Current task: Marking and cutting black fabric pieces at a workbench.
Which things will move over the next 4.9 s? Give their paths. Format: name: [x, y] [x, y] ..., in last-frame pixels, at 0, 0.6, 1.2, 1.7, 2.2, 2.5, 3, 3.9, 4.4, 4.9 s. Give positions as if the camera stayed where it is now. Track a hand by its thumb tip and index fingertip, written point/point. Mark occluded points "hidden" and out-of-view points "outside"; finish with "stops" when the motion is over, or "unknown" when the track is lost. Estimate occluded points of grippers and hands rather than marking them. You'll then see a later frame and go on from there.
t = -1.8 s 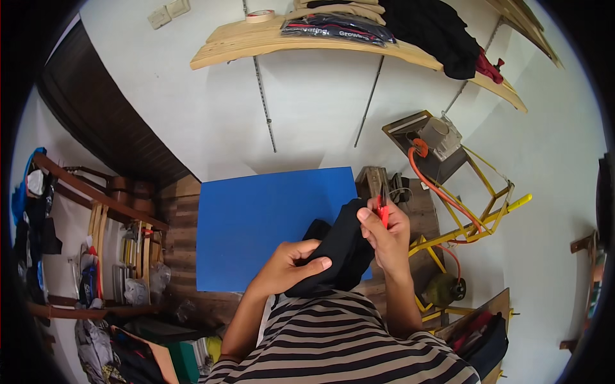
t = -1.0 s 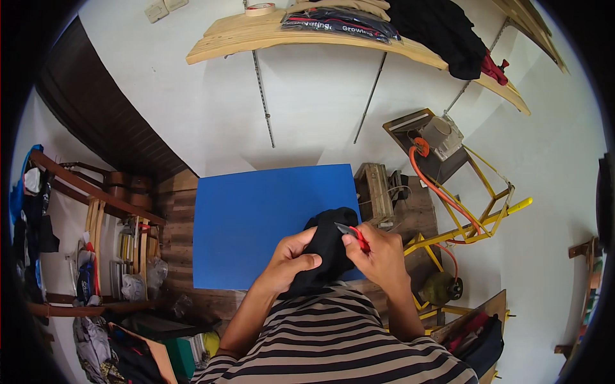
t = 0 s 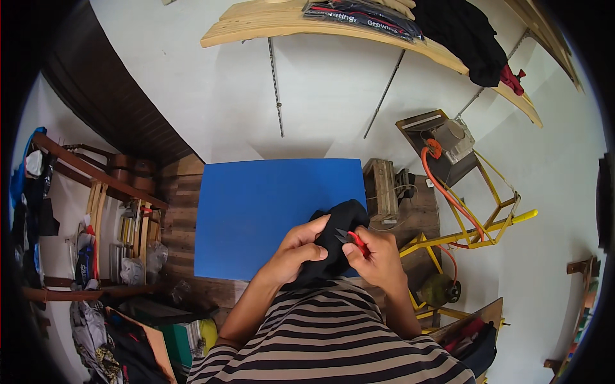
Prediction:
black fabric garment: [334, 240] [330, 247] [328, 245] [266, 204] [290, 200] [301, 233] [274, 220] [268, 232] [272, 229] [266, 224]
red-handled thread snips: [353, 239] [350, 254] [347, 259] [324, 225] [324, 115] [331, 168] [336, 207] [273, 269] [272, 260] [275, 252]
left hand: [322, 256]/[344, 218] [316, 233]/[349, 218] [317, 218]/[347, 208] [238, 222]/[221, 152] [241, 235]/[268, 219] [269, 241]/[294, 232] [228, 237]/[260, 202] [238, 271]/[281, 246] [244, 261]/[276, 244] [244, 249]/[269, 234]
right hand: [343, 246]/[361, 248] [339, 262]/[358, 258] [336, 265]/[355, 260] [309, 233]/[321, 223] [304, 132]/[315, 127] [317, 178]/[321, 176] [324, 209]/[334, 195] [261, 274]/[277, 261] [261, 263]/[277, 252] [263, 255]/[282, 245]

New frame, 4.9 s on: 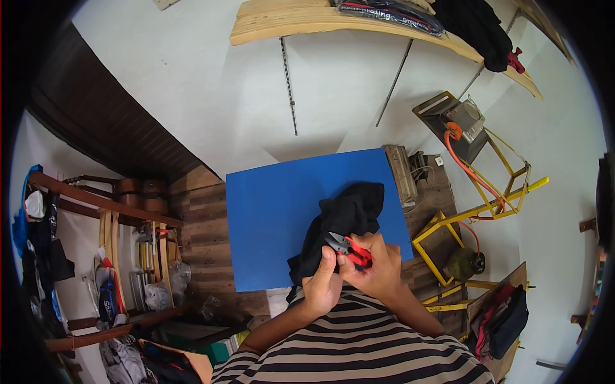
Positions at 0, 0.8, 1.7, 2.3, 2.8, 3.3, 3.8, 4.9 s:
red-handled thread snips: [350, 249] [358, 241] [359, 241] [360, 246] [359, 244] [360, 238] [363, 234] [398, 218]
left hand: [320, 252]/[342, 233] [321, 248]/[337, 231] [327, 245]/[330, 239] [319, 258]/[333, 244] [334, 249]/[337, 247] [338, 260]/[343, 246] [339, 263]/[345, 246] [318, 262]/[324, 240]
right hand: [337, 254]/[356, 241] [343, 248]/[362, 237] [348, 245]/[365, 236] [349, 250]/[368, 241] [347, 248]/[364, 241] [349, 243]/[364, 233] [352, 239]/[368, 230] [379, 219]/[383, 204]

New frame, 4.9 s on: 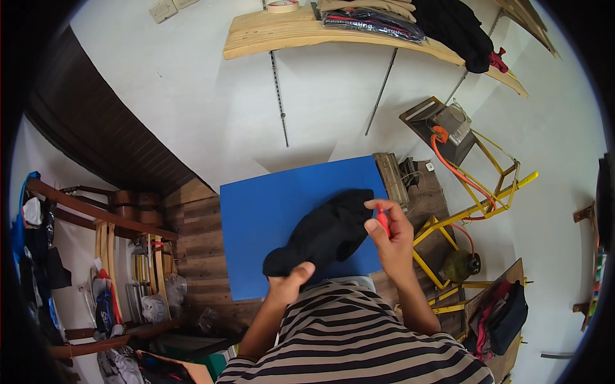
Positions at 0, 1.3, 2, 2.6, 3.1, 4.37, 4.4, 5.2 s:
black fabric garment: [322, 235] [293, 226] [326, 238] [318, 237] [333, 244] stops
red-handled thread snips: [382, 220] [364, 231] [500, 167] [360, 223] [360, 250] [387, 212] [388, 213] [369, 214]
left hand: [307, 266]/[313, 244] [244, 213]/[247, 216] [253, 250]/[258, 230] [339, 247]/[333, 242] [336, 246]/[335, 245] [285, 272]/[283, 260] [290, 276]/[287, 259] [332, 277]/[335, 274]
right hand: [364, 221]/[368, 208] [346, 245]/[355, 234] [477, 167]/[479, 167] [339, 236]/[337, 222] [348, 226]/[337, 225] [361, 217]/[366, 220] [360, 221]/[367, 222] [345, 233]/[362, 236]

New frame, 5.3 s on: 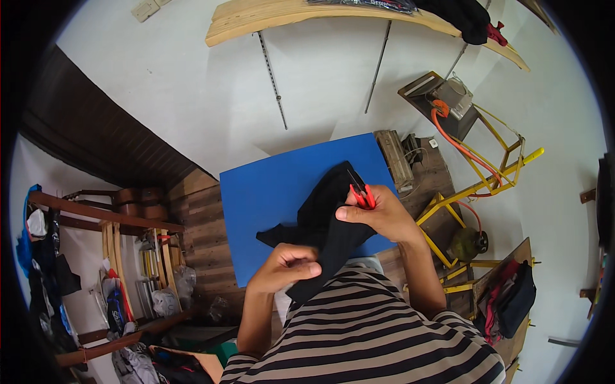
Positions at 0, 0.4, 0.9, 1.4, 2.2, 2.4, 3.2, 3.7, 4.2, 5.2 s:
black fabric garment: [325, 223] [319, 232] [309, 231] [309, 233] [310, 234] [311, 235] [314, 234] [317, 233] [322, 231] [315, 228]
red-handled thread snips: [361, 193] [358, 188] [344, 213] [343, 214] [347, 216] [346, 217] [343, 221] [355, 201] [356, 183] [343, 210]
left hand: [316, 268]/[320, 269] [287, 252]/[316, 233] [271, 249]/[298, 222] [267, 256]/[298, 225] [270, 253]/[294, 231] [270, 255]/[295, 232] [278, 260]/[313, 236] [280, 256]/[303, 235] [281, 252]/[298, 239] [283, 247]/[291, 239]
right hand: [336, 214]/[355, 215] [331, 198]/[347, 203] [336, 221]/[350, 203] [334, 219]/[350, 209] [338, 217]/[351, 210] [336, 218]/[351, 212] [335, 225]/[350, 215] [343, 206]/[348, 199] [334, 187]/[348, 198] [336, 215]/[350, 205]

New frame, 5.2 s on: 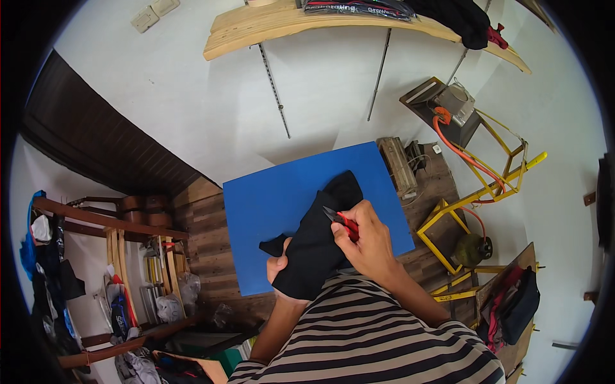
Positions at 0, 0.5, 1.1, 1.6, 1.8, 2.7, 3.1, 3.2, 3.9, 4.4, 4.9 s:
black fabric garment: [313, 240] [314, 241] [313, 240] [313, 240] [313, 241] [326, 235] [316, 232] stops
red-handled thread snips: [342, 222] [340, 227] [335, 229] [334, 233] [334, 233] [353, 183] [342, 219] [342, 221] [338, 225] [336, 229] [334, 231]
left hand: [282, 258]/[290, 251] [283, 259]/[293, 250] [280, 257]/[292, 245] [280, 253]/[297, 234] [281, 252]/[299, 230] [289, 248]/[312, 227] [285, 246]/[311, 222] [286, 247]/[311, 221] unknown
right hand: [335, 228]/[349, 217] [331, 233]/[347, 222] [331, 235]/[344, 226] [331, 239]/[342, 226] [331, 239]/[340, 226] [334, 187]/[345, 192] [336, 224]/[349, 211] [335, 227]/[349, 215] [330, 229]/[346, 221] [329, 233]/[345, 222] [329, 236]/[342, 224]

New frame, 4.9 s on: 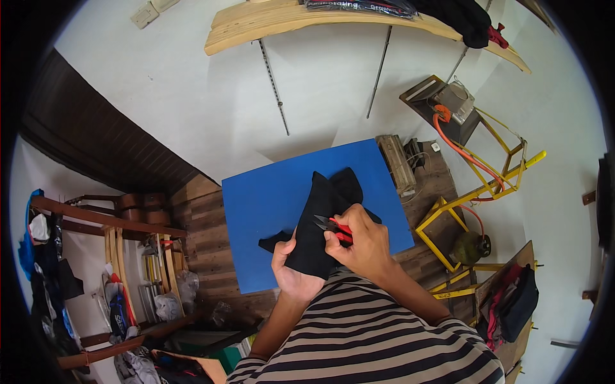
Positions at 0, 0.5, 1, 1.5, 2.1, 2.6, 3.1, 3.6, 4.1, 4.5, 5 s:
black fabric garment: [314, 227] [315, 224] [316, 222] [317, 221] [334, 225] [336, 224] [321, 218] stops
red-handled thread snips: [334, 228] [333, 230] [333, 233] [334, 236] [379, 178] [383, 171] [344, 231] [346, 230] [338, 239] [338, 246] [335, 249]
right hand: [330, 233]/[343, 221] [329, 237]/[340, 222] [330, 238]/[340, 224] [329, 239]/[341, 224] [354, 180]/[365, 189] [360, 169]/[366, 178] [340, 239]/[351, 222] [341, 235]/[352, 224] [334, 244]/[347, 232] [334, 251]/[344, 239] [333, 254]/[343, 242]

